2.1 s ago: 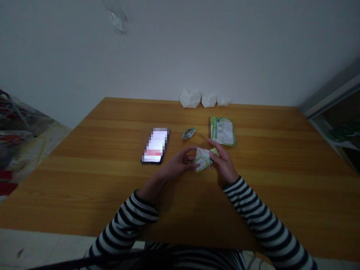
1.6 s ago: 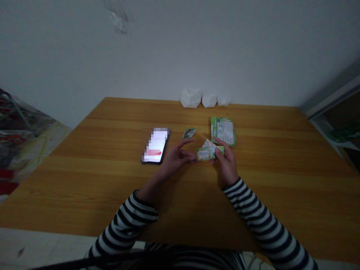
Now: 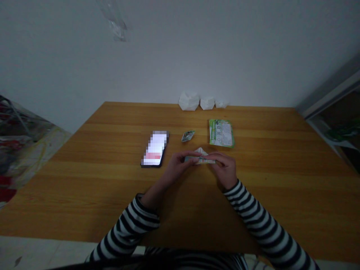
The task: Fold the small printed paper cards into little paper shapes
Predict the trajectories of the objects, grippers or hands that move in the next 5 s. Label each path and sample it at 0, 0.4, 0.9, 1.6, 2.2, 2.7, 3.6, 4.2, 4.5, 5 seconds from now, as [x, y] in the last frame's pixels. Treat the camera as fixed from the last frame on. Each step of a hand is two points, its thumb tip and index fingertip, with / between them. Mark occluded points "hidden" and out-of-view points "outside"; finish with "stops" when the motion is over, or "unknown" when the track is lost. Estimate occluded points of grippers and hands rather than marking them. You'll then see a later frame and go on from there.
left hand: [200, 162]/[200, 154] [198, 160]/[200, 156] [195, 152]/[192, 150] [198, 158]/[201, 150] [204, 164]/[209, 158] [197, 158]/[200, 153] [194, 157]/[197, 151] [195, 160]/[201, 151] [196, 159]/[201, 150] [195, 156]/[195, 143]
right hand: [209, 160]/[203, 158] [206, 160]/[206, 158] [210, 152]/[207, 153] [208, 152]/[209, 146] [202, 157]/[203, 142] [199, 160]/[198, 147] [202, 158]/[197, 156] [198, 164]/[201, 148] [198, 164]/[198, 148] [207, 157]/[207, 160]

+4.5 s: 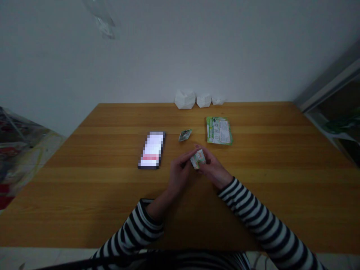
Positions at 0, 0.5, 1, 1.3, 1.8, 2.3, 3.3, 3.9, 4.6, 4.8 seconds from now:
printed paper card folded into a boat: [198, 159] [201, 160] [194, 153] [200, 153] [205, 154] [205, 150] [196, 163] [199, 155] [197, 158] [197, 159]
left hand: [194, 158]/[199, 149] [192, 156]/[192, 142] [194, 156]/[192, 145] [195, 159]/[198, 148] [197, 164]/[201, 152] [200, 161]/[199, 148] [196, 157]/[197, 154] [199, 162]/[200, 154] [195, 155]/[193, 159] [196, 155]/[191, 162]
right hand: [196, 164]/[196, 147] [205, 155]/[205, 159] [202, 155]/[193, 151] [197, 157]/[194, 151] [198, 154]/[198, 153] [203, 152]/[200, 154] [200, 154]/[195, 163] [205, 153]/[200, 144] [202, 159]/[203, 161] [202, 158]/[205, 162]

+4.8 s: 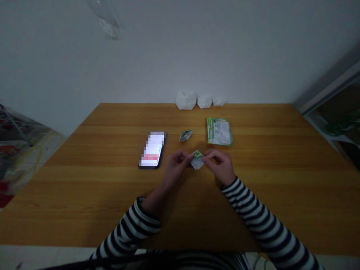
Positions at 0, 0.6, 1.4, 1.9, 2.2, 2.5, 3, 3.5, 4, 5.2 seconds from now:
printed paper card folded into a boat: [197, 160] [195, 160] [202, 161] [189, 154] [193, 159] [198, 156] [199, 154] [197, 156] [199, 154] [200, 158]
left hand: [196, 155]/[192, 162] [197, 157]/[197, 160] [197, 160]/[195, 150] [188, 150]/[191, 151] [192, 155]/[197, 155] [200, 161]/[200, 153] [197, 155]/[198, 156] [196, 153]/[192, 149] [194, 154]/[191, 142] [201, 163]/[205, 157]
right hand: [202, 158]/[205, 163] [199, 159]/[200, 151] [200, 157]/[201, 146] [203, 159]/[200, 146] [198, 163]/[194, 160] [204, 155]/[205, 156] [202, 155]/[202, 160] [199, 155]/[205, 151] [201, 154]/[204, 146] [200, 159]/[196, 144]

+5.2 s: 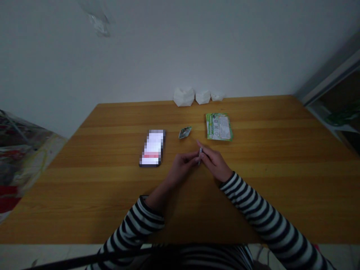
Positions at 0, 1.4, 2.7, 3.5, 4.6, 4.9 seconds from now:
printed paper card folded into a boat: [200, 154] [191, 153] [198, 156] [193, 155] stops
left hand: [201, 159]/[205, 153] [196, 153]/[185, 151] [197, 156]/[201, 149] [183, 147]/[185, 150] [199, 155]/[189, 154] [194, 152]/[181, 148]
right hand: [200, 155]/[196, 140] [193, 158]/[196, 151] [199, 151]/[197, 156] [192, 162]/[201, 161] [196, 155]/[197, 156] [198, 154]/[201, 149]

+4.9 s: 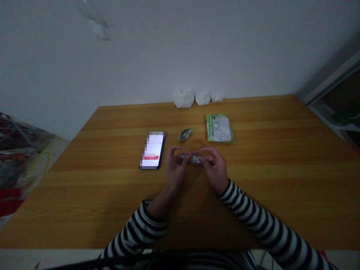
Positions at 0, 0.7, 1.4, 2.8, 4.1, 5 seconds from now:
printed paper card folded into a boat: [193, 159] [190, 157] [196, 158] [200, 152] [193, 145] [184, 130]
small green and white paper boat: [185, 134] [185, 134] [185, 134] [196, 149] [192, 144] [183, 130]
left hand: [194, 154]/[181, 150] [191, 151]/[190, 146] [196, 154]/[196, 151] [193, 155]/[194, 142] [190, 148]/[191, 140] [184, 135]/[183, 129]
right hand: [199, 157]/[202, 151] [190, 167]/[188, 165] [192, 163]/[194, 167] [198, 159]/[199, 161] [197, 156]/[195, 147] [216, 138]/[215, 136]

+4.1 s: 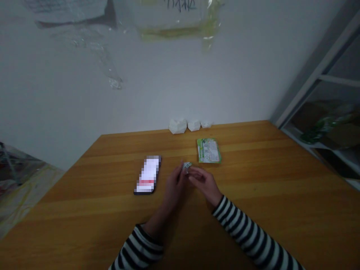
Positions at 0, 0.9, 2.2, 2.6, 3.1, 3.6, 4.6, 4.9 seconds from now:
printed paper card folded into a boat: [187, 167] [179, 153] [175, 155] stops
small green and white paper boat: [186, 167] [178, 153] [174, 156] stops
green-edged printed card with blue logo: [209, 151] [210, 149] [208, 151] [182, 178] [192, 172] [193, 173] stops
left hand: [184, 170]/[185, 162] [179, 158]/[178, 152] [187, 160]/[187, 155] [181, 169]/[184, 168] [181, 168]/[195, 170] [189, 173]/[198, 172] stops
right hand: [190, 178]/[188, 169] [208, 160]/[207, 157] [216, 159]/[212, 157] [191, 190]/[185, 178] [197, 174]/[196, 174] [198, 175]/[198, 176] [198, 175]/[200, 178] [198, 175]/[202, 180]

